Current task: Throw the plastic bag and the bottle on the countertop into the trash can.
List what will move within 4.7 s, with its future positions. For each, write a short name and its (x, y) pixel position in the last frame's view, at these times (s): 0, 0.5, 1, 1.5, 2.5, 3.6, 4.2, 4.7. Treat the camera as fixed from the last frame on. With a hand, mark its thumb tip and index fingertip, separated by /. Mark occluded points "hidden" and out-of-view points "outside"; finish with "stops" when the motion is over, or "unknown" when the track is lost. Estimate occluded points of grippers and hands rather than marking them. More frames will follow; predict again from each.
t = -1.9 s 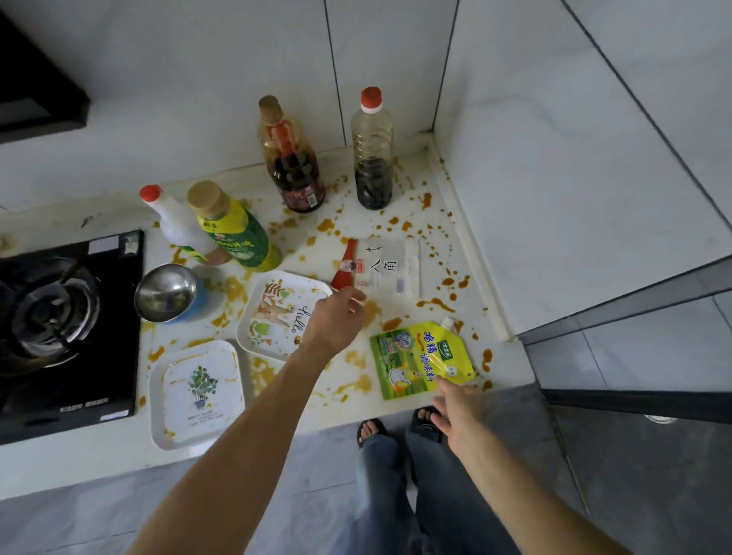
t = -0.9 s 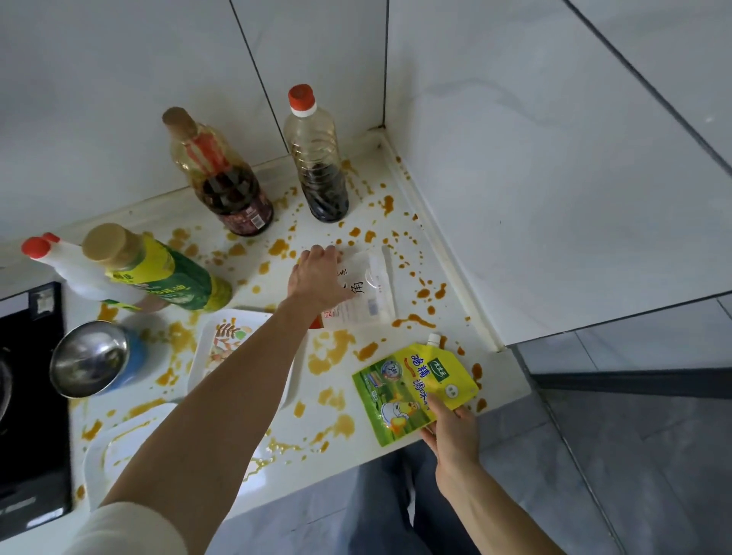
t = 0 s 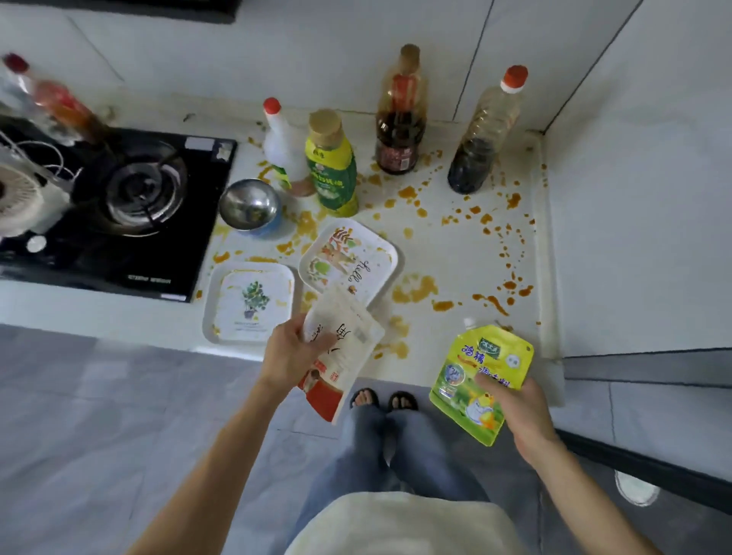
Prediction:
clear and red plastic spice bag: (339, 350) (262, 531) outside outside outside outside outside outside
yellow-green spouted seasoning pouch: (482, 381) (387, 389) (251, 443) (224, 416) outside outside outside outside
left hand: (332, 339)/(326, 336) (250, 523)/(250, 530) outside outside outside outside outside outside
right hand: (477, 380)/(480, 374) (379, 395)/(378, 388) (231, 467)/(227, 461) (195, 438)/(196, 434) outside outside outside outside

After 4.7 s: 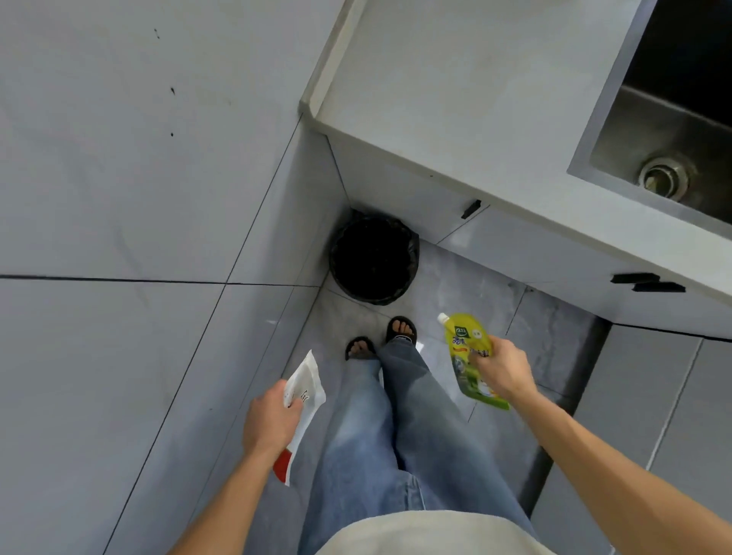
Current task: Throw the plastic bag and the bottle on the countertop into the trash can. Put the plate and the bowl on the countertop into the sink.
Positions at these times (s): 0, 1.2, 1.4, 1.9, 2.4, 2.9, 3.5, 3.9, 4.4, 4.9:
clear and red plastic spice bag: (301, 412) (369, 262) (369, 262) (369, 262) (369, 262) (369, 262) hidden hidden hidden hidden
yellow-green spouted seasoning pouch: (474, 358) (388, 267) (388, 267) (388, 267) (388, 267) hidden hidden hidden hidden hidden
left hand: (295, 399)/(290, 404) (350, 297)/(351, 292) (336, 326)/(341, 321) (305, 386)/(310, 378) (319, 353)/(323, 356) (463, 458)/(463, 453) (492, 529)/(482, 533) outside outside outside
right hand: (476, 358)/(473, 361) (401, 289)/(397, 282) (424, 317)/(418, 313) (484, 387)/(473, 379) (493, 481)/(491, 468) outside outside outside outside outside

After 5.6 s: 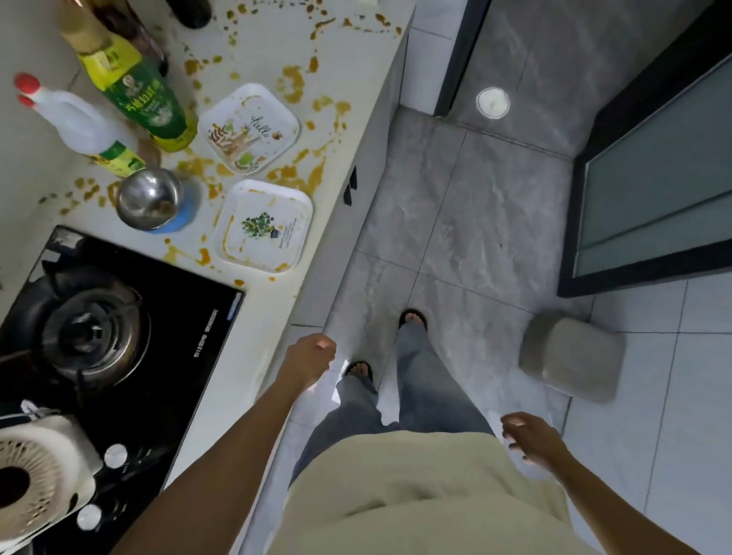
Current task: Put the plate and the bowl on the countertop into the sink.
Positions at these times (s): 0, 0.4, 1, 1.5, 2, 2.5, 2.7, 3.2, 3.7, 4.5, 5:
white square plate with plant print: (262, 227) (262, 227) (262, 227) (262, 227) (262, 226) (210, 193) (218, 157) (261, 160) (291, 154) (310, 173) (299, 230)
white square plate with hello print: (248, 128) (248, 128) (248, 128) (248, 128) (245, 129) (256, 130) (261, 124) (260, 152) (285, 146) (305, 166) (300, 227)
steel bowl with blue outside: (154, 200) (154, 200) (154, 200) (154, 200) (154, 200) (154, 200) (154, 200) (154, 200) (153, 205) (251, 283) (371, 356)
left hand: (327, 350)/(332, 357) (336, 327)/(341, 336) (306, 330)/(318, 332) (242, 258)/(242, 270) (245, 268)/(250, 271) (177, 237)/(187, 244) (177, 192)/(185, 200) (194, 199)/(199, 205) (173, 222)/(176, 227) (264, 299)/(263, 304) (397, 359)/(389, 362)
right hand: (512, 431)/(503, 434) (508, 290)/(504, 296) (410, 190)/(406, 197) (282, 95)/(287, 98) (272, 106)/(279, 107) (257, 87)/(268, 104) (249, 98)/(259, 120) (267, 117)/(270, 127) (293, 111)/(297, 123) (303, 131)/(305, 138) (274, 199)/(279, 205)

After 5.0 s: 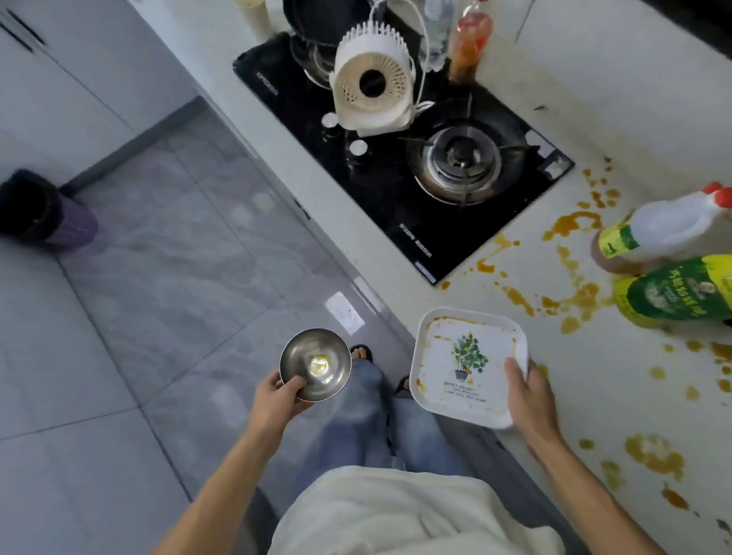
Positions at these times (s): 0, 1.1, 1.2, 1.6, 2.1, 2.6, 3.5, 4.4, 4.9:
white square plate with plant print: (469, 366) (278, 229) (258, 209) (159, 146) (125, 91) (95, 43) outside outside (3, 7)
white square plate with hello print: (469, 370) (271, 227) (251, 208) (155, 145) (118, 89) (89, 39) outside outside outside
steel bowl with blue outside: (316, 365) (124, 266) (117, 257) (75, 264) (2, 157) outside outside outside outside
left hand: (301, 385)/(304, 376) (130, 291)/(131, 290) (120, 282)/(125, 284) (82, 286)/(87, 289) (9, 181)/(15, 184) outside outside outside outside
right hand: (509, 363)/(504, 361) (286, 202)/(294, 209) (264, 182)/(273, 191) (164, 114)/(169, 125) (129, 63)/(129, 74) (99, 14)/(103, 21) outside outside outside

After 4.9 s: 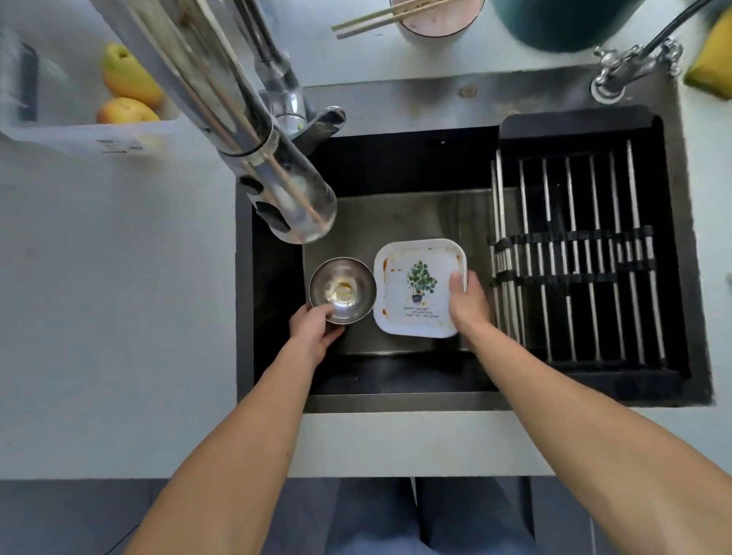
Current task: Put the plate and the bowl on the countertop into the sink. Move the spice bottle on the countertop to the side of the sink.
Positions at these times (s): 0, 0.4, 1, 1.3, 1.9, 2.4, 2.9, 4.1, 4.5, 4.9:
left hand: (336, 312)/(331, 303) (335, 304)/(327, 299) (320, 359)/(327, 347) (334, 427)/(343, 428) (372, 499)/(372, 511) outside outside outside outside outside
right hand: (459, 272)/(454, 275) (445, 288)/(471, 283) (466, 367)/(452, 350) (543, 442)/(523, 435) outside outside outside outside outside outside

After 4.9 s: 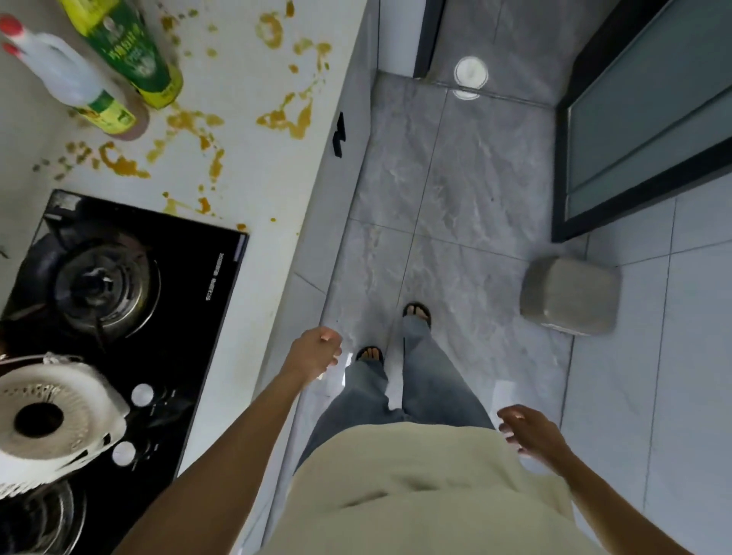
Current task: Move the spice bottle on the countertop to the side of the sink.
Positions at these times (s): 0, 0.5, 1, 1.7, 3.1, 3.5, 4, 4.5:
white plastic bottle with red cap: (78, 85) (78, 85) (78, 85) (78, 85) (152, 142) (193, 173) (275, 249) (458, 370)
yellow-green sauce bottle with gold cap: (128, 48) (128, 48) (128, 48) (128, 48) (216, 59) (284, 85) (297, 116) (292, 281)
left hand: (337, 336)/(339, 344) (339, 304)/(341, 311) (325, 299)/(332, 303) (176, 134)/(160, 144) (196, 135)/(150, 148) (237, 164)/(185, 179) (309, 221)/(272, 256) (463, 329)/(461, 363)
right hand: (507, 420)/(501, 425) (510, 240)/(506, 247) (414, 153)/(412, 161) (219, 74)/(213, 69) (206, 62)/(200, 46) (282, 93)/(270, 71) (309, 116)/(288, 107) (317, 278)/(285, 277)

